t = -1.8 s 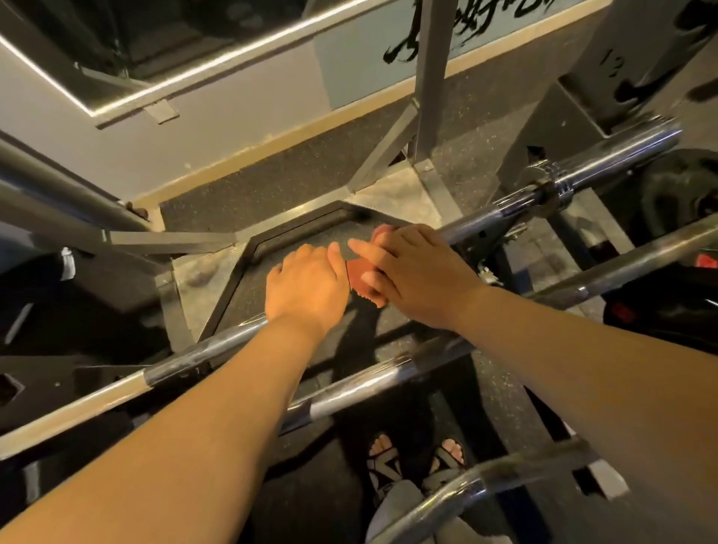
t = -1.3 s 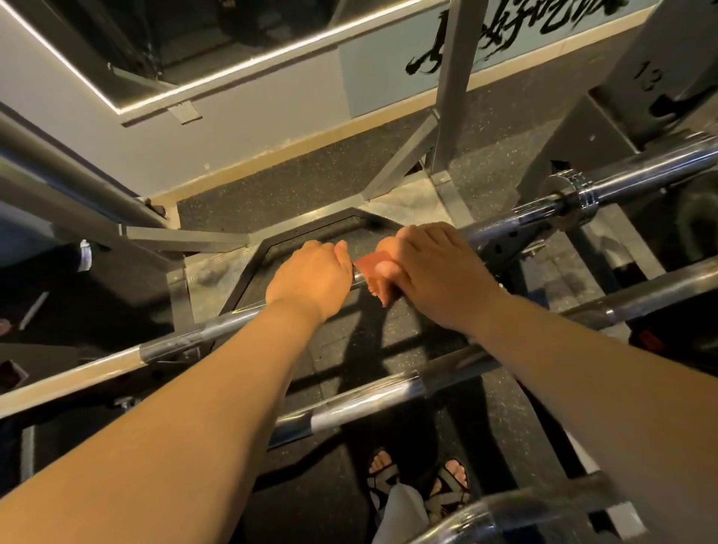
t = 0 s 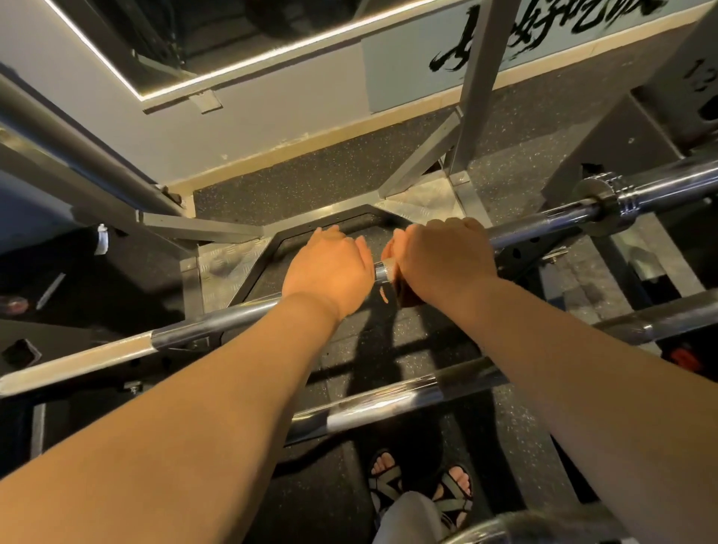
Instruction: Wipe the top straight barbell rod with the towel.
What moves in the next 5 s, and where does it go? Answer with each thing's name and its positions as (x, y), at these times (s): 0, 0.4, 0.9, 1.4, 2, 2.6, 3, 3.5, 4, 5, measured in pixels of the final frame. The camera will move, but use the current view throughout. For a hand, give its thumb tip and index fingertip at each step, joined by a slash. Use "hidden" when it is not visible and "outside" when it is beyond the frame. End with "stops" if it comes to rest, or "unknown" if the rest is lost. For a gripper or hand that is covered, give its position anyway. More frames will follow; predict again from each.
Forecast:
small orange towel: (397, 269) (441, 260) (395, 261) (406, 254) (413, 265) (414, 264) (402, 272) (389, 270) (408, 264) (391, 271)
left hand: (358, 236)/(351, 267) (356, 236)/(350, 264) (352, 237)/(349, 267) (357, 237)/(353, 265) (358, 239)/(353, 269) (360, 238)/(350, 268) (360, 245)/(349, 276) (359, 243)/(346, 273) (356, 246)/(350, 285) (358, 245)/(351, 283)
right hand: (401, 244)/(415, 248) (447, 225)/(456, 238) (407, 266)/(414, 258) (416, 247)/(409, 254) (427, 260)/(427, 255) (416, 252)/(431, 253) (410, 267)/(415, 255) (392, 254)/(403, 248) (416, 250)/(419, 258) (400, 267)/(402, 257)

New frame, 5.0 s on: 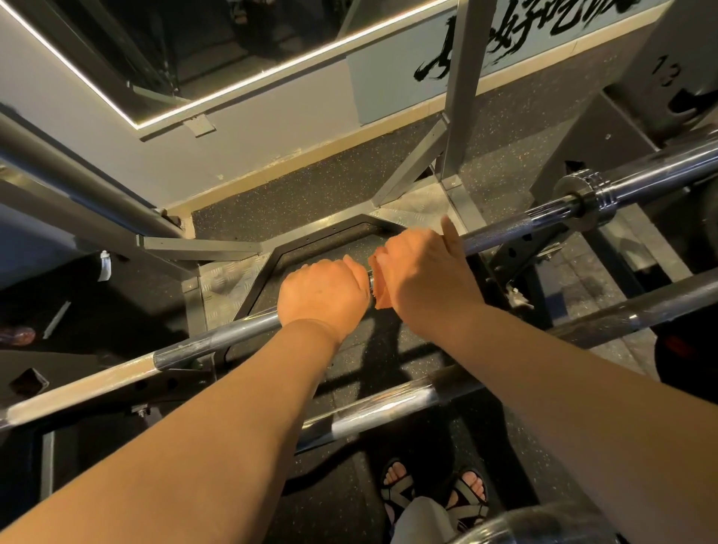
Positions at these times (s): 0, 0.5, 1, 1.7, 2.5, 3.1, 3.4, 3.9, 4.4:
small orange towel: (381, 278) (379, 279) (384, 273) (380, 275) (378, 280) (429, 251) (386, 275) (433, 247) (413, 269)
right hand: (389, 274)/(391, 264) (390, 276)/(392, 263) (394, 272)/(405, 273) (399, 283)/(389, 258) (386, 277)/(389, 271) (445, 244)/(450, 247) (389, 265)/(396, 265) (438, 241)/(449, 248) (426, 258)/(431, 259)

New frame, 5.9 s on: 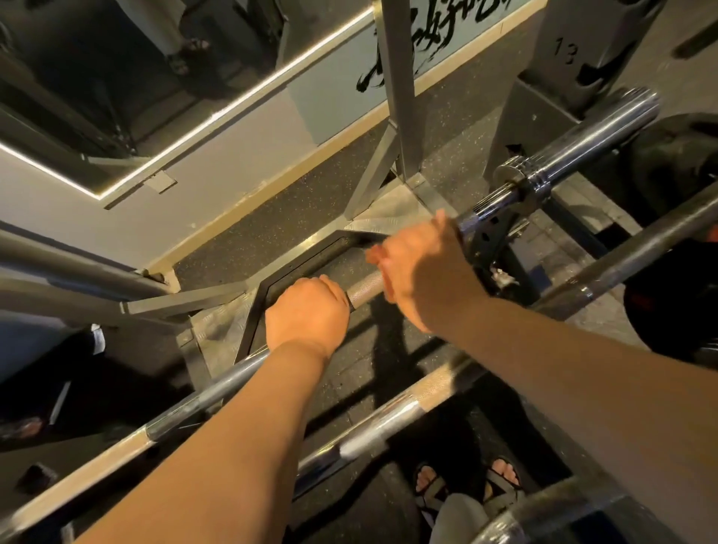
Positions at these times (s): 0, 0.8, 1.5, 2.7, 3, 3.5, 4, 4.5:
small orange towel: (384, 266) (398, 255) (454, 221) (422, 252) (456, 228) (415, 240) (388, 258) (361, 280)
right hand: (382, 262)/(390, 263) (404, 248)/(416, 258) (470, 214)/(465, 200) (433, 260)/(428, 237) (475, 218)/(472, 186) (427, 244)/(428, 249) (399, 261)/(409, 257) (368, 280)/(376, 268)

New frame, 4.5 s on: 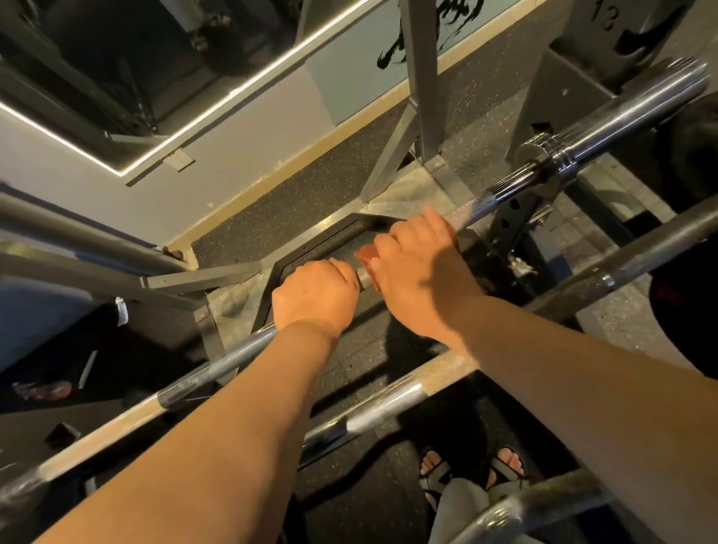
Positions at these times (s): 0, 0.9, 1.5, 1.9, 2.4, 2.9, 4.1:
small orange towel: (369, 261) (381, 271) (349, 293) (339, 293) (346, 294) (342, 291) (429, 237)
left hand: (327, 260)/(334, 290) (321, 254)/(326, 285) (309, 270)/(313, 302) (310, 271)/(313, 304) (308, 273)/(313, 302) stops
right hand: (376, 261)/(386, 250) (384, 253)/(396, 246) (348, 281)/(353, 266) (344, 278)/(354, 278) (344, 276)/(358, 267) (351, 283)/(353, 272) (424, 244)/(435, 216)

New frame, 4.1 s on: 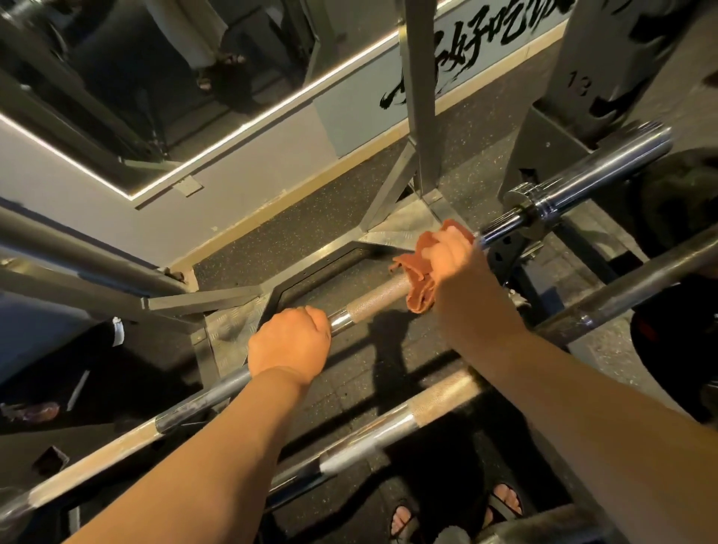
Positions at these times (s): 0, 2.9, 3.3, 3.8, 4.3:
small orange towel: (422, 273) (480, 217) (480, 230) (503, 215) (501, 216)
left hand: (307, 307)/(312, 336) (355, 305)/(357, 316) (353, 306)/(354, 318) (357, 309)/(357, 314) (357, 309)/(360, 304)
right hand: (417, 279)/(428, 253) (469, 225)/(519, 213) (481, 232)/(494, 233) (478, 222)/(544, 230) (463, 236)/(526, 215)

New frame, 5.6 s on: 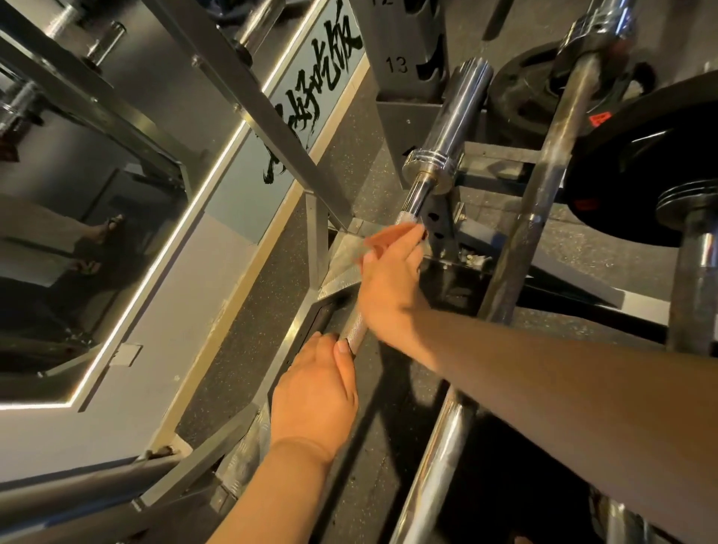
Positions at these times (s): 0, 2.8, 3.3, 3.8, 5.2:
small orange towel: (390, 238) hidden hidden (346, 320) (387, 232)
left hand: (343, 342)/(348, 355) (331, 379)/(334, 390) (300, 398)/(313, 419) (299, 399)/(312, 415) (299, 398)/(307, 407)

